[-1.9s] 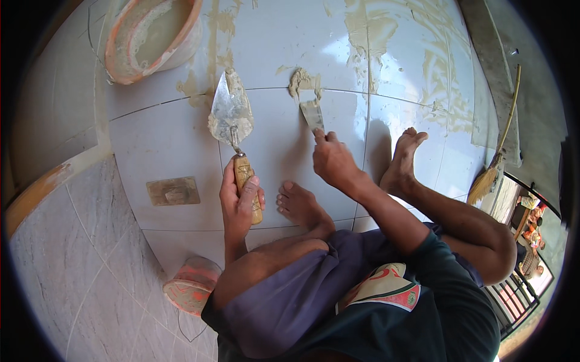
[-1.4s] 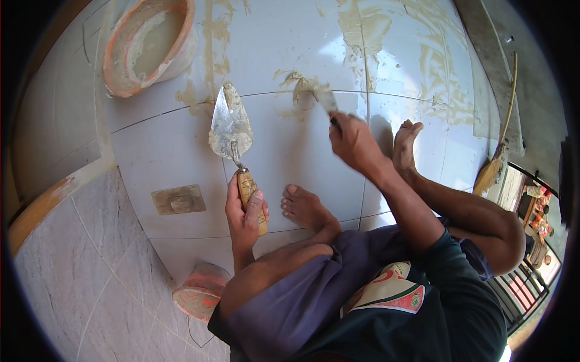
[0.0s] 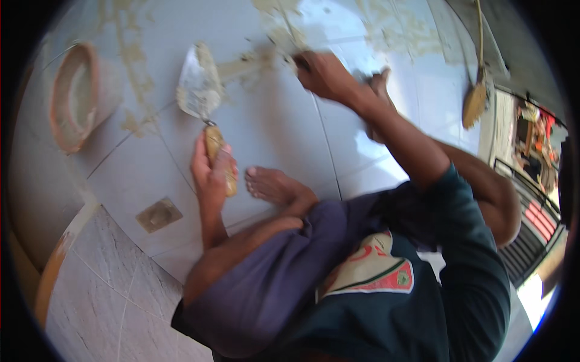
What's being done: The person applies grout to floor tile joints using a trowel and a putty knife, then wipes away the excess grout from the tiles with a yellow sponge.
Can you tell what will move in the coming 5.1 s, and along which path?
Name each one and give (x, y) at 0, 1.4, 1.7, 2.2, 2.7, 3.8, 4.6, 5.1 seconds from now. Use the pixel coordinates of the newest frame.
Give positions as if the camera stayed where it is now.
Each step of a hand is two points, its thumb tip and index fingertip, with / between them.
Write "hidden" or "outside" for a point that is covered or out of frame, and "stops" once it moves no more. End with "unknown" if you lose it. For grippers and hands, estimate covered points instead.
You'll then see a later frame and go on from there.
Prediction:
pointed trowel with wooden handle: (205, 107) (217, 93) (210, 97) (209, 96) (213, 94) (214, 84) (219, 90) (216, 91)
putty knife with red and black handle: (295, 60) (312, 27) (300, 48) (312, 7) (291, 19) (392, 51) (385, 50) (333, 65)
left hand: (229, 143)/(220, 127) (245, 137)/(230, 120) (243, 136)/(227, 121) (246, 135)/(227, 120) (243, 137)/(228, 119) (225, 138)/(218, 112) (229, 142)/(223, 117) (230, 141)/(224, 116)
right hand: (303, 72)/(302, 71) (332, 28)/(318, 25) (328, 48)/(306, 44) (336, 12)/(321, 8) (311, 31)/(304, 27) (401, 69)/(396, 58) (396, 66)/(390, 56) (341, 80)/(337, 69)

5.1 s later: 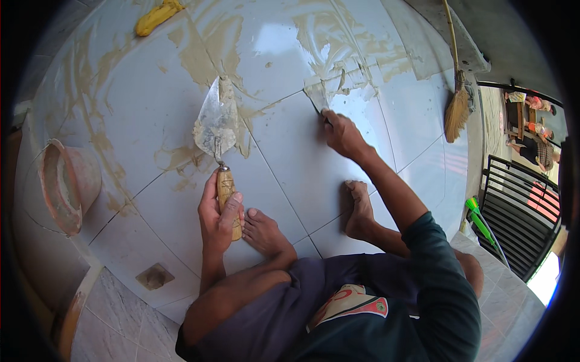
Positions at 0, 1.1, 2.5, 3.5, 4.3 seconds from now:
pointed trowel with wooden handle: (217, 144) (211, 144) (215, 145) (206, 170) (213, 115)
putty knife with red and black handle: (323, 108) (304, 127) (305, 113) (287, 106) (254, 64)
left hand: (237, 194)/(226, 169) (237, 194)/(225, 168) (242, 189)/(228, 166) (241, 197)/(223, 188) (251, 133)/(227, 143)
right hand: (333, 122)/(327, 111) (316, 137)/(311, 128) (317, 132)/(313, 123) (315, 103)/(299, 103) (264, 59)/(256, 64)

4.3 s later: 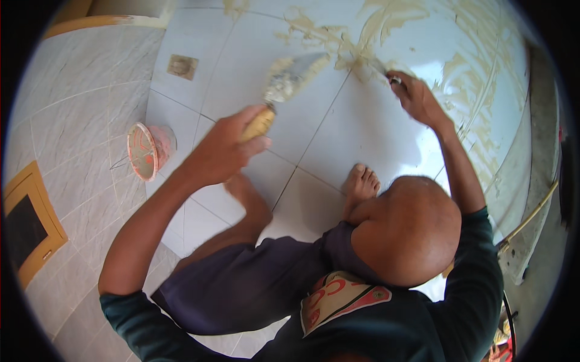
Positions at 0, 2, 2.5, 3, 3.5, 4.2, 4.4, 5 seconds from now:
pointed trowel with wooden handle: (279, 91) (207, 204) (205, 213) (209, 224) (215, 226) (217, 223) (218, 223) (226, 200)
putty knife with red and black handle: (386, 75) (354, 118) stops
yellow sponge: hidden outside (283, 158) (285, 151) (292, 138) (293, 148) (294, 150) (288, 173)
left hand: (268, 141)/(266, 114) (214, 227)/(214, 218) (211, 238)/(207, 227) (215, 247)/(212, 237) (222, 251)/(219, 241) (223, 248)/(221, 236) (224, 248)/(222, 236) (233, 231)/(228, 213)

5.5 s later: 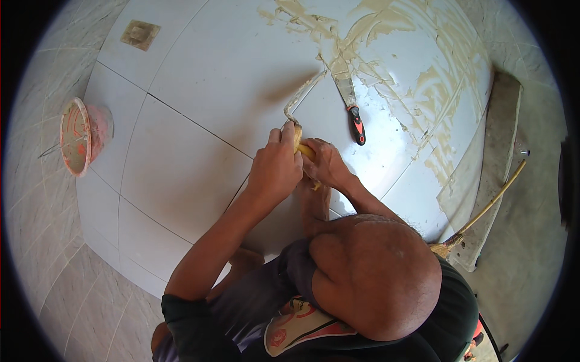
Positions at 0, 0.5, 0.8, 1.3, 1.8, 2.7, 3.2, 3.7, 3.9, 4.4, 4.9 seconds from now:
pointed trowel with wooden handle: (291, 111) (274, 119) (282, 120) (228, 166) (163, 195) (183, 187) (191, 178) (168, 174) (154, 124) (181, 68) (193, 98)
putty knife with red and black handle: (352, 105) (348, 102) (324, 123) (337, 107) (336, 89) (319, 15) (334, 70) (362, 58) (411, 36) outside outside
yellow sponge: (307, 153) (261, 227) (261, 227) (261, 227) (261, 227) (261, 227) (261, 227) (261, 227) (261, 227) (261, 227) hidden
left hand: (296, 153)/(288, 124) (280, 154)/(276, 137) (298, 151)/(298, 144) (234, 214)/(229, 187) (169, 243)/(167, 219) (186, 231)/(186, 209) (192, 222)/(195, 201) (171, 220)/(172, 196) (146, 186)/(151, 155) (167, 109)/(166, 110) (197, 130)/(183, 131)
right hand: (298, 158)/(300, 150) (350, 120)/(357, 102) (334, 143)/(331, 123) (345, 119)/(345, 114) (345, 102)/(346, 94) (333, 20)/(330, 18) (337, 72)/(342, 76) (368, 59)/(368, 62) (415, 41)/(413, 45) outside outside

